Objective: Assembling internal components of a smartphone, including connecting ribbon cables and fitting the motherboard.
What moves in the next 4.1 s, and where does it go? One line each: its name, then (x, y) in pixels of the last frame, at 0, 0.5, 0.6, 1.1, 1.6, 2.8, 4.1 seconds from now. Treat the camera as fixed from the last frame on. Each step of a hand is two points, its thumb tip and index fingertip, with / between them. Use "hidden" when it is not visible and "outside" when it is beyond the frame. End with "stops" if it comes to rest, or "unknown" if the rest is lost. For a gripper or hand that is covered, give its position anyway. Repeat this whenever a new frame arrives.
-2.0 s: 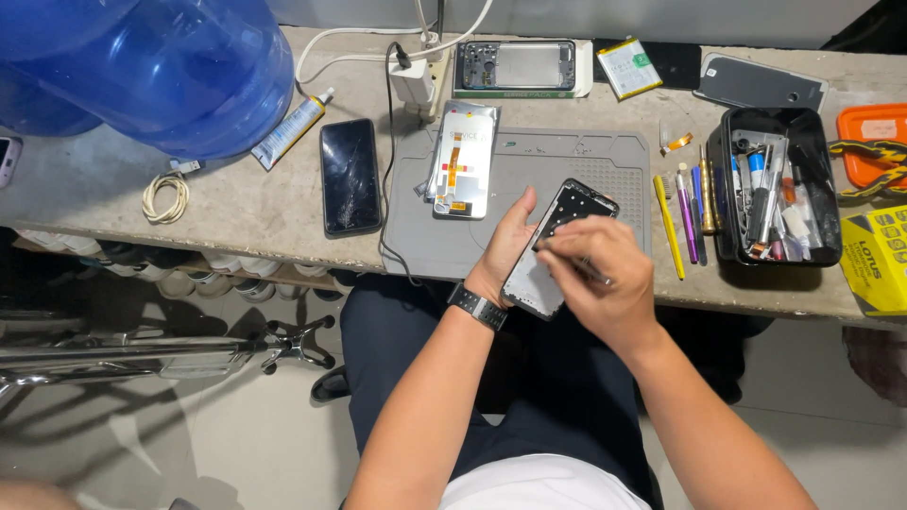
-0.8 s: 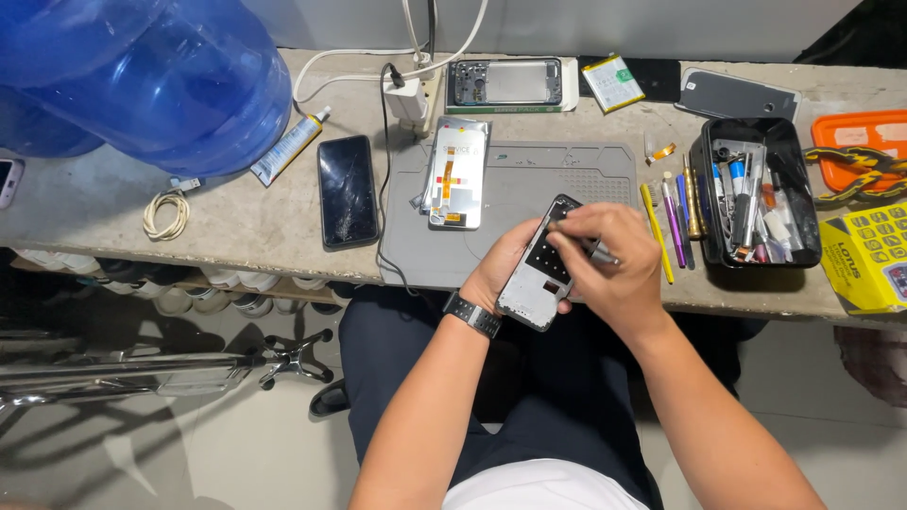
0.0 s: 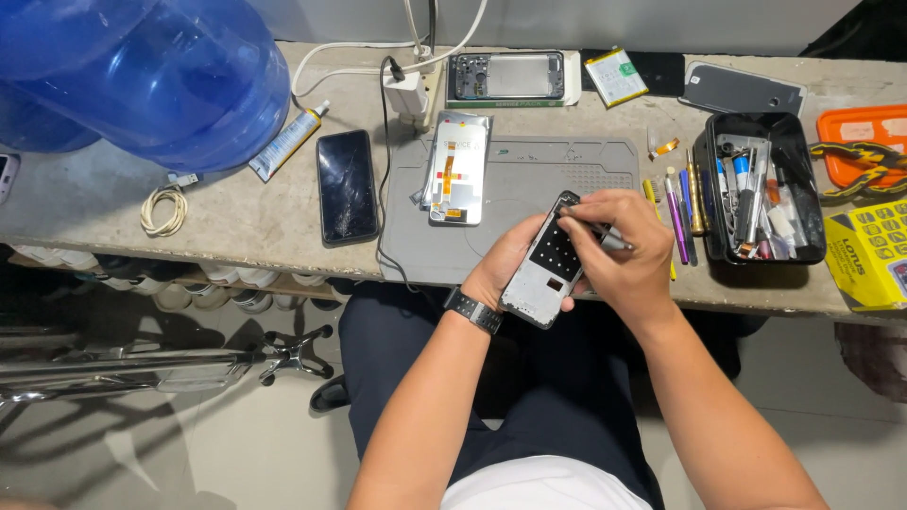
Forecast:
metal tweezers: (602, 232) (601, 224) (601, 219) (624, 207) (624, 204) (636, 203) (630, 197)
left hand: (566, 217)/(591, 241) (555, 199)/(594, 234) (556, 197)/(592, 233) stops
right hand: (563, 217)/(574, 216) (568, 205)/(582, 206) (571, 201)/(585, 202) (592, 191)/(607, 195) (590, 190)/(605, 192) (608, 191)/(618, 188) (600, 188)/(609, 186)

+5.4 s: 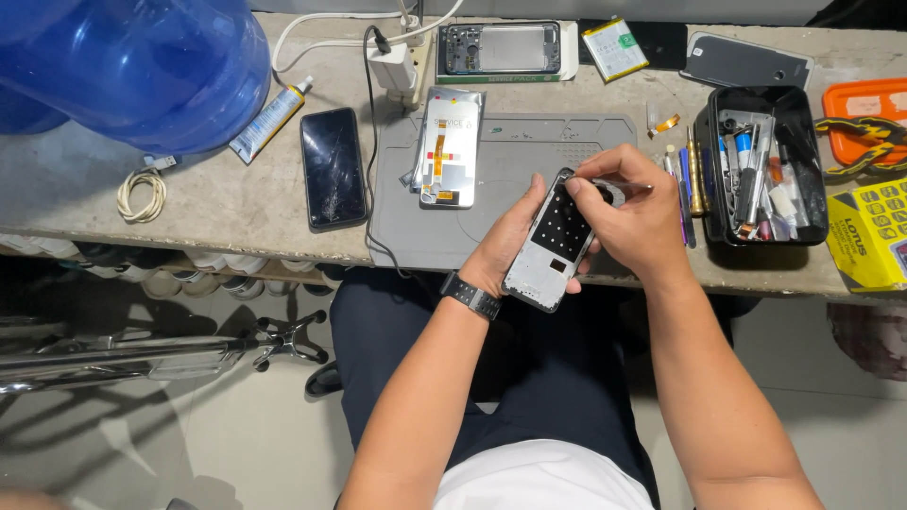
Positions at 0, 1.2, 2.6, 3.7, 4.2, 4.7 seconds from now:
phone midframe with black dotted panel: (553, 241) (534, 224) stops
metal tweezers: (621, 183) (701, 181) (626, 207) (626, 205) (624, 193) (622, 185)
left hand: (548, 176)/(600, 212) (496, 160)/(581, 201) (520, 174)/(580, 181) (515, 172)/(580, 181) (517, 174)/(583, 181) (491, 167)/(585, 190)
right hand: (574, 180)/(582, 172) (672, 171)/(664, 171) (655, 206)/(648, 191) (672, 191)/(660, 206) (626, 199)/(624, 190) (667, 208)/(662, 202)

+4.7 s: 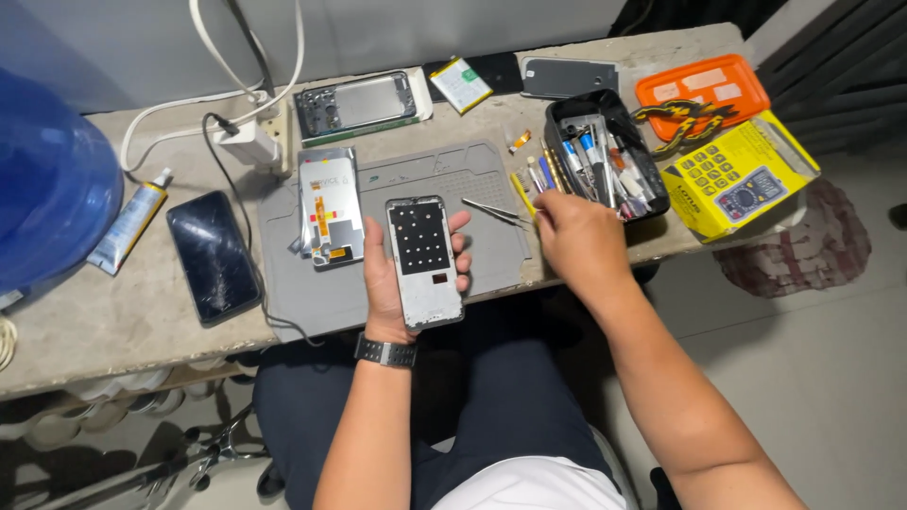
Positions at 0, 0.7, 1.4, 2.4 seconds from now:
yellow-handled brush: (527, 203) (527, 206) (476, 203) (473, 228)
left hand: (369, 219)/(466, 217) (391, 220)/(465, 222) stops
right hand: (541, 214)/(535, 210) (537, 228)/(545, 222) (505, 220)/(502, 210) (495, 234)/(483, 229)

